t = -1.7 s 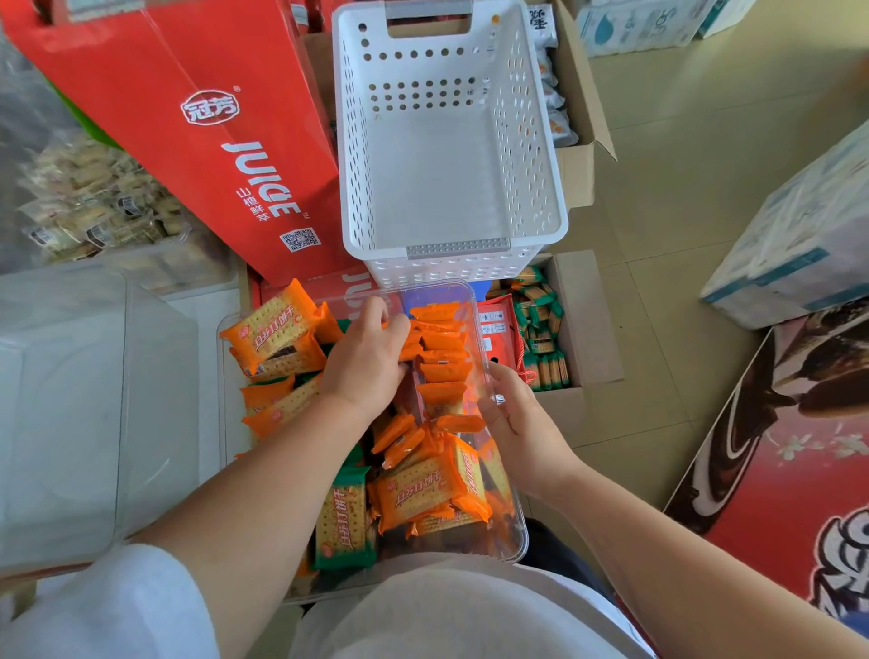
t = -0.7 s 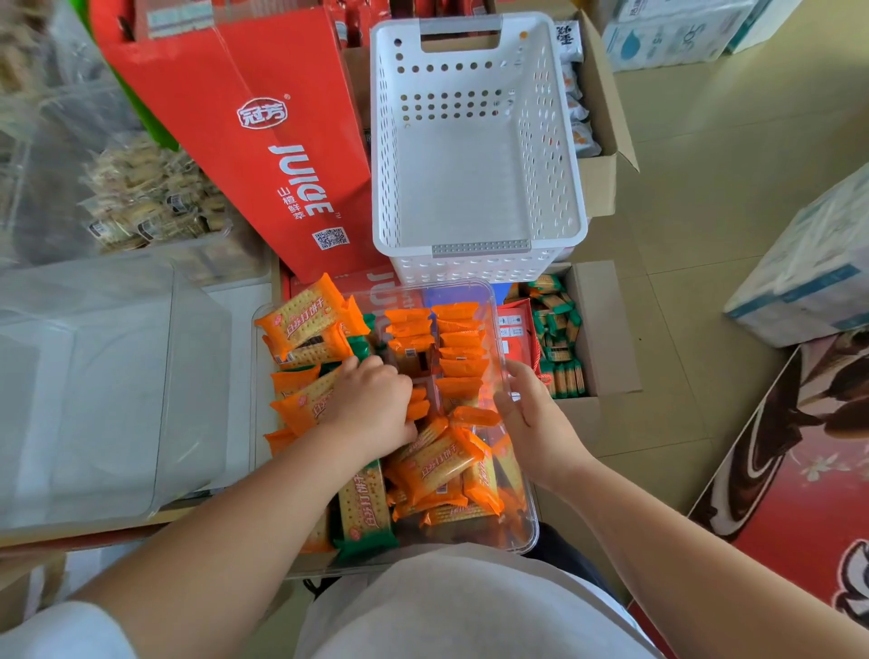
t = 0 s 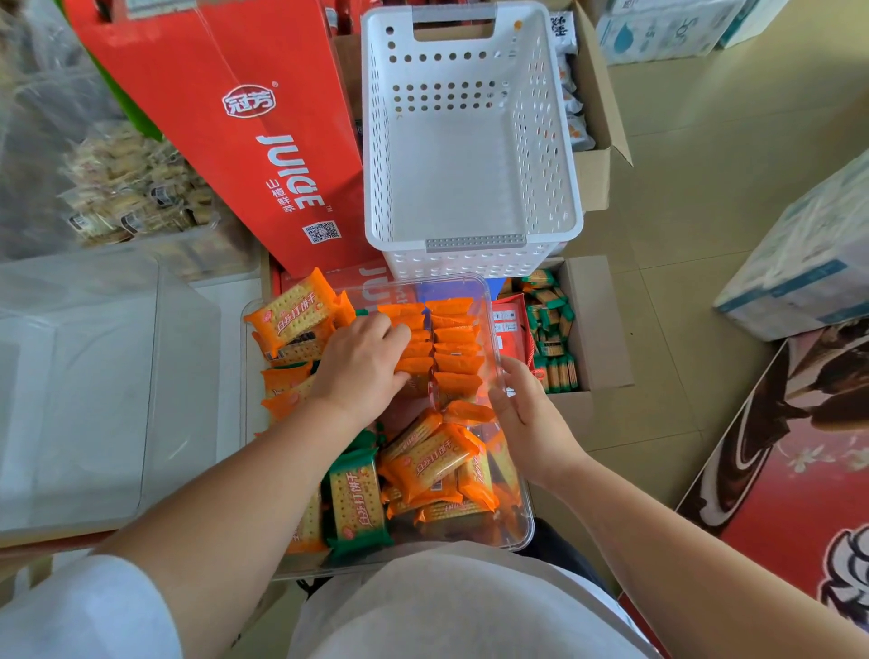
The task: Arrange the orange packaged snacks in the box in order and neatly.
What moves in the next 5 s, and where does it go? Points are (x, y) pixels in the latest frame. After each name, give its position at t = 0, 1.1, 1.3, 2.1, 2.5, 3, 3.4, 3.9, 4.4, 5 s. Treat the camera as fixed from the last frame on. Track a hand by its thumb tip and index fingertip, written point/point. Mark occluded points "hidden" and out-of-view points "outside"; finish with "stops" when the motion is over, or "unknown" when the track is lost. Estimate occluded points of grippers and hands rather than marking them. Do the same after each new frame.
pair of orange cracker packets: (415, 357) (403, 373) stops
orange cracker packet: (432, 458) (435, 426) (425, 399) (417, 407) (421, 403) (422, 402) (397, 400) stops
orange cracker packet: (475, 477) (475, 477) (475, 477) (475, 477) (475, 477) (475, 477) (475, 477) (462, 449) (470, 422) (478, 424)
left hand: (398, 393)/(388, 366) (438, 443)/(437, 404) (431, 418)/(433, 387) (392, 396)/(417, 363) (414, 411)/(409, 378) (420, 411)/(397, 402) (454, 500)/(439, 429) (456, 467)/(451, 449) (462, 429)/(452, 423) (458, 427)/(453, 428)

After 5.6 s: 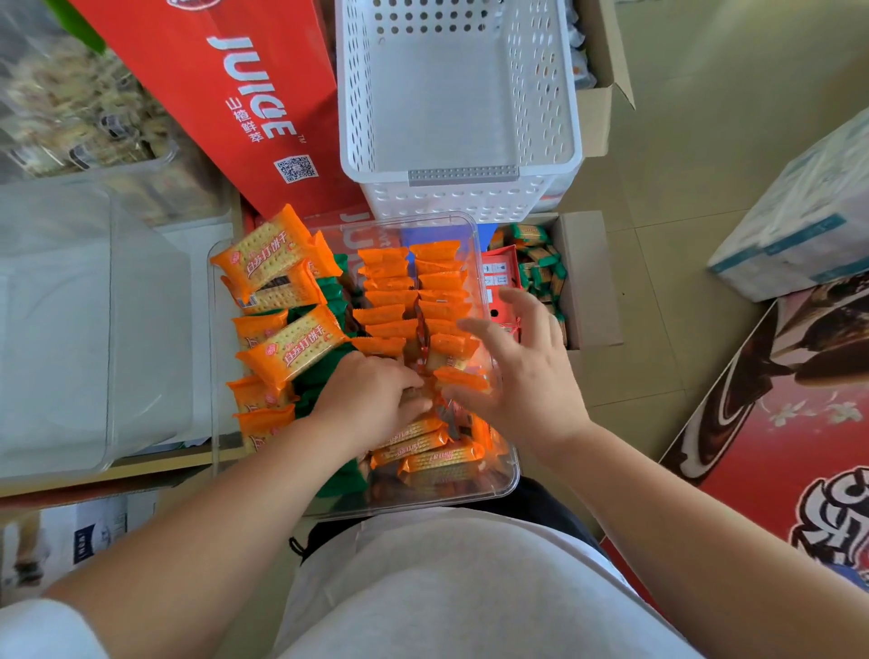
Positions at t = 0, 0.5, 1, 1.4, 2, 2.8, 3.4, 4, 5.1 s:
bunch of orange cracker packets: (428, 447) (431, 440) (429, 447) (435, 444) (432, 438) (442, 441) (425, 402) (257, 322) (171, 366)
left hand: (436, 401)/(419, 391) (425, 458)/(411, 371) (432, 451)/(413, 378) (425, 469)/(411, 393) (422, 446)/(416, 393) (422, 452)/(419, 385) (425, 443)/(422, 349) (313, 340)/(296, 293) (287, 386)/(269, 305)
right hand: (449, 385)/(466, 319) (454, 376)/(458, 330) (459, 369)/(456, 330) (458, 381)/(452, 332) (472, 394)/(451, 333) (468, 395)/(452, 335) (460, 347)/(463, 315) (466, 381)/(427, 350) (478, 379)/(469, 372)

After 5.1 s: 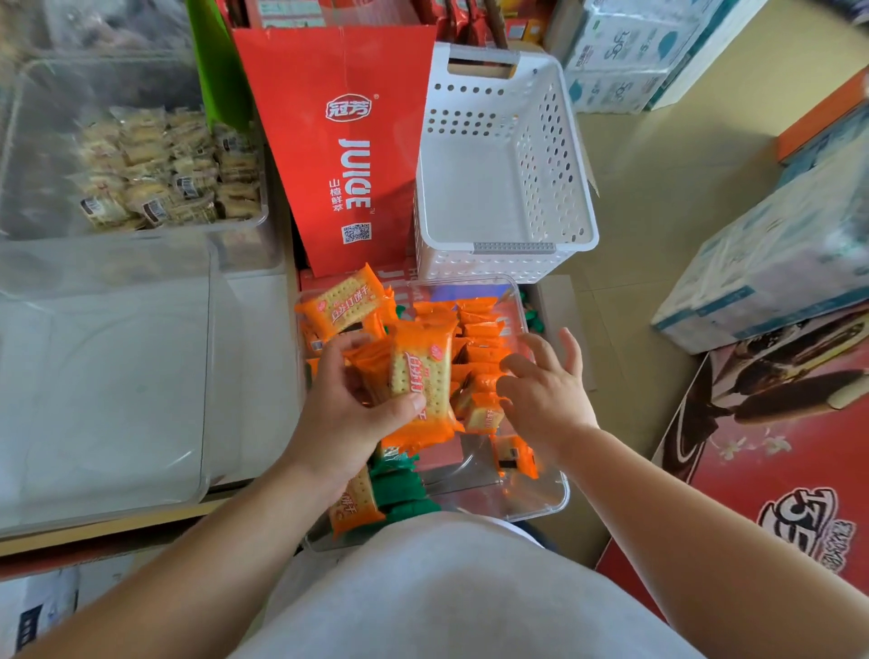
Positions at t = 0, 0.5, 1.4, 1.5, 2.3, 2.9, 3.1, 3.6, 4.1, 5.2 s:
clear plastic bin: (424, 405) (424, 405) (424, 405) (424, 405) (425, 401) (422, 396) (423, 398) (422, 400) (407, 398) (404, 401)
bunch of orange cracker packets: (413, 382) (397, 381) (503, 456) (501, 461) (494, 455) (505, 460) (505, 464) (500, 450) (478, 454) (484, 464)
left hand: (425, 408)/(384, 345) (413, 396)/(371, 354) (508, 493)/(498, 405) (502, 496)/(505, 422) (493, 480)/(499, 451) (537, 462)/(504, 470) (523, 477)/(490, 461) (526, 477)/(494, 446) (511, 474)/(491, 435) (469, 368)/(475, 388)
right hand: (519, 413)/(514, 406) (518, 445)/(494, 440) (515, 395)/(508, 401) (513, 390)/(503, 394) (517, 397)/(525, 394) (520, 390)/(520, 393) (521, 390)/(522, 394) (525, 392)/(536, 407) (511, 390)/(525, 414) (506, 385)/(501, 386)

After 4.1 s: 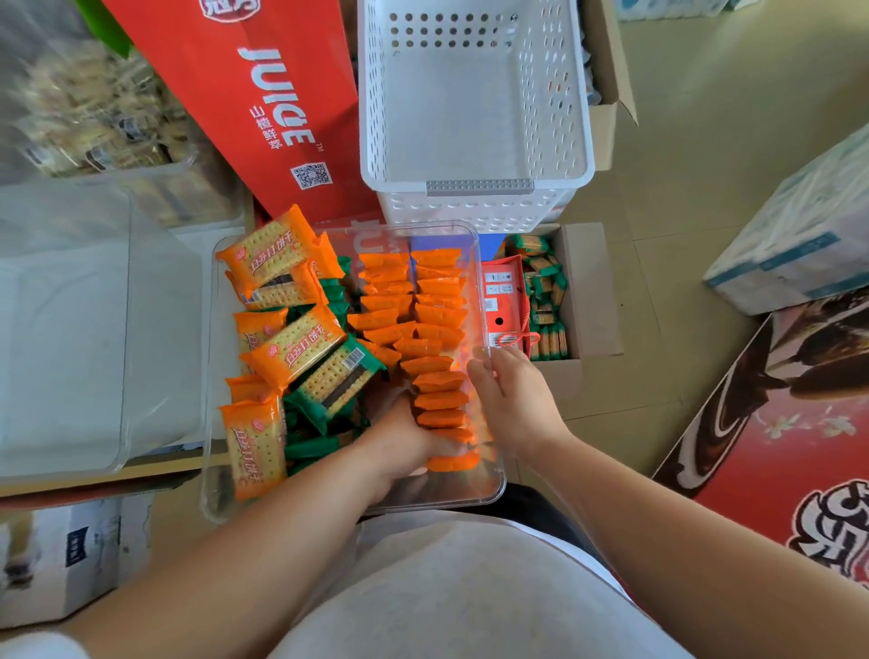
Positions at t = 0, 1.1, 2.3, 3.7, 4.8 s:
clear plastic bin: (353, 367) (355, 369) (370, 369) stops
green cracker packet: (335, 380) (335, 380) (339, 343) (386, 288) (386, 288)
orange cracker packet: (295, 347) (295, 347) (295, 347) (276, 372) (372, 369)
small stack of orange cracker packets: (254, 435) (254, 435) hidden (239, 444) (202, 437)
left hand: (470, 455)/(457, 409) (430, 334)/(444, 355) (320, 359)/(320, 341) (265, 444)/(266, 338) (233, 461)/(216, 406)
right hand: (475, 361)/(488, 390) (467, 356)/(466, 355) (443, 332)/(462, 292) (288, 370)/(273, 331) (380, 381)/(387, 362)

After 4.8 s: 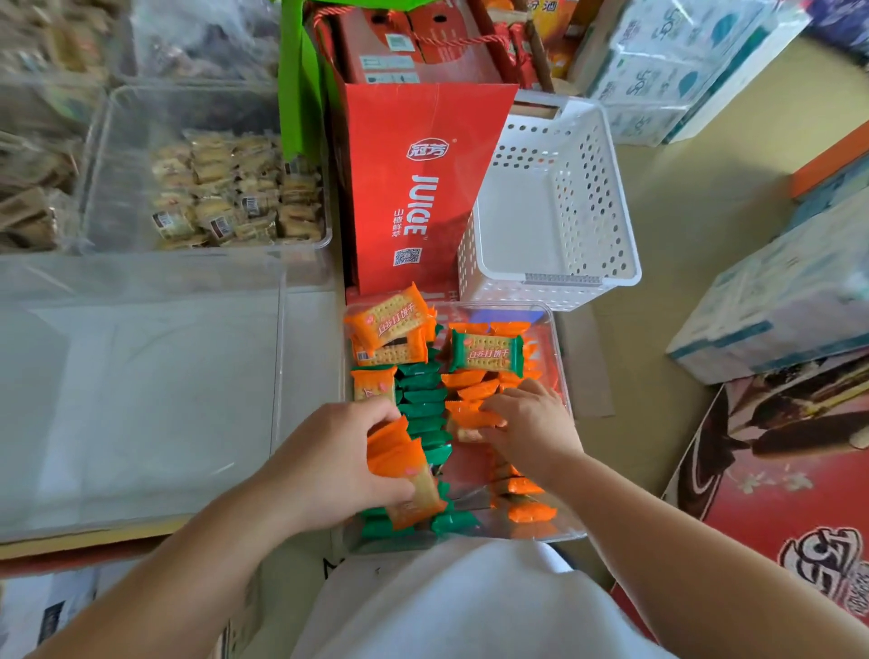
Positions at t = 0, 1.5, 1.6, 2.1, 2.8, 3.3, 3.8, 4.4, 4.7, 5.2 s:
green cracker packet: (486, 353) (494, 398) (492, 433) (443, 482) hidden hidden (421, 501) stops
small stack of orange cracker packets: (402, 470) (476, 444) stops
left hand: (419, 492)/(403, 445) (404, 504)/(382, 473) (403, 494)/(381, 465) (398, 476)/(385, 447) (390, 482)/(386, 451) (350, 466)/(338, 448) stops
right hand: (480, 430)/(483, 414) (504, 410)/(497, 389) (497, 441)/(492, 419) (457, 496)/(445, 468) (390, 510)/(386, 506) (385, 518)/(391, 501) (435, 488)/(449, 481) (425, 512)/(424, 497) (407, 475)/(407, 476) (414, 469)/(420, 464)

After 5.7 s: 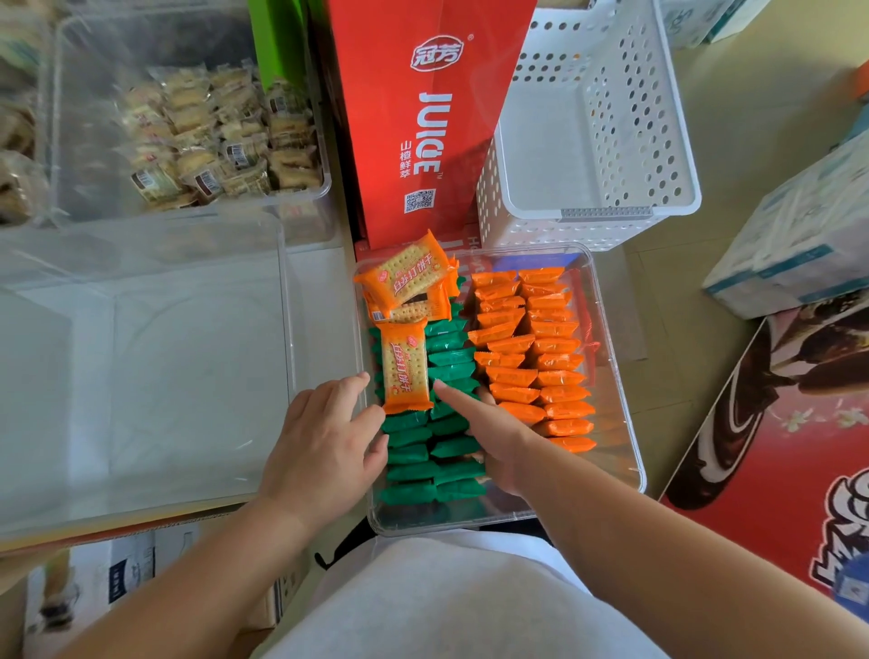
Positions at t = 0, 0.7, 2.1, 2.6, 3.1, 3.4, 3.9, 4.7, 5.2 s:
orange cracker packet: (405, 365) (405, 365) (385, 383) (359, 390) (392, 406) (524, 453) (549, 439) (535, 426) (535, 426)
stack of orange cracker packets: (410, 279) (410, 279) (415, 304) (410, 308) (480, 315) (598, 362) (629, 406) (523, 455) (541, 451)
left hand: (372, 443)/(365, 428) (381, 444)/(373, 416) (381, 385)/(364, 363) (359, 390)/(340, 370) (389, 403)/(379, 383) (522, 452)/(509, 429) (520, 433)/(505, 422) (474, 471)/(459, 441) (442, 438)/(441, 450)
right hand: (424, 389)/(444, 389) (417, 351)/(437, 352) (423, 329)/(470, 252) (400, 335)/(444, 285) (468, 348)/(498, 315) (588, 404)/(616, 371) (640, 453)/(647, 398) (528, 494)/(514, 425) (540, 482)/(513, 427)

